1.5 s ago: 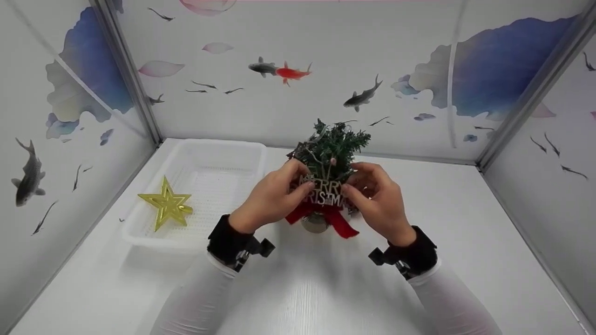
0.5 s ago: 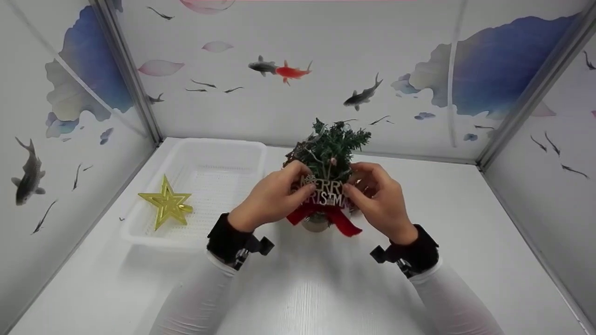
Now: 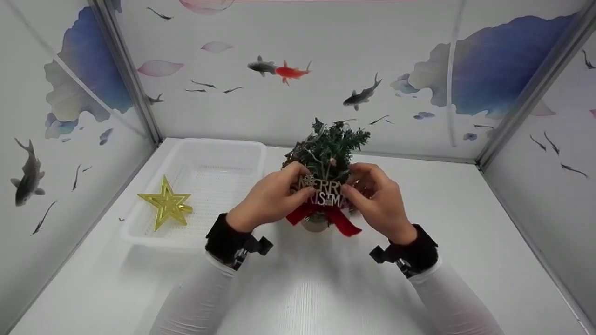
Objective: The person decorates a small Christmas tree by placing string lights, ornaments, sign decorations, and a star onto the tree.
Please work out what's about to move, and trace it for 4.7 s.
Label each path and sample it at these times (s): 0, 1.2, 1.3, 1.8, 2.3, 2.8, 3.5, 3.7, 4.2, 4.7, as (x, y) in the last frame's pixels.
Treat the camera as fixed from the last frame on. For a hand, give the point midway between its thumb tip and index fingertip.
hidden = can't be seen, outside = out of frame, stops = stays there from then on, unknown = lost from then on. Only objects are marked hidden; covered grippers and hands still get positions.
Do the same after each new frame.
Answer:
gold star tree topper: (168, 203) (168, 203) (168, 203) (168, 203) (168, 203) (168, 203) (168, 203) (168, 203) (168, 203) (195, 211)
left hand: (315, 186) (315, 188) (315, 188) (315, 186) (308, 180) (293, 170) (255, 161) (237, 162) (191, 198) (193, 195)
right hand: (350, 180) (348, 181) (348, 182) (350, 180) (359, 174) (370, 168) (355, 189) stops

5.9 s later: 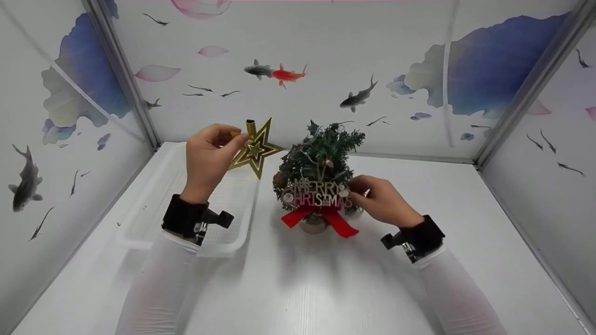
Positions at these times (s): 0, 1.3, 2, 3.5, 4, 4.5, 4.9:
gold star tree topper: (254, 149) (299, 150) (324, 167) (323, 171) (329, 166) (331, 128) (334, 107)
left hand: (250, 137) (283, 150) (307, 165) (302, 171) (308, 178) (315, 157) (320, 138)
right hand: (350, 194) (358, 181) (360, 185) (351, 189) (361, 182) (362, 151) (360, 146)

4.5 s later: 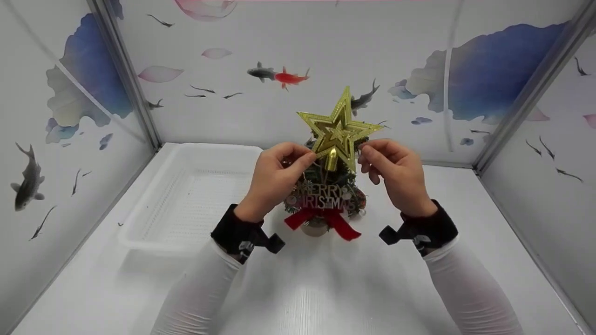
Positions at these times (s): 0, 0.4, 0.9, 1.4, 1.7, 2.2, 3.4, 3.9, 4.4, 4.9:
gold star tree topper: (339, 131) (342, 111) (342, 94) (340, 101) (339, 110) (339, 113) (341, 117) (341, 110) stops
left hand: (319, 160) (324, 141) (326, 126) (324, 131) (322, 136) (322, 140) stops
right hand: (365, 155) (363, 149) (365, 128) (361, 134) (367, 141) (365, 146) (362, 147) stops

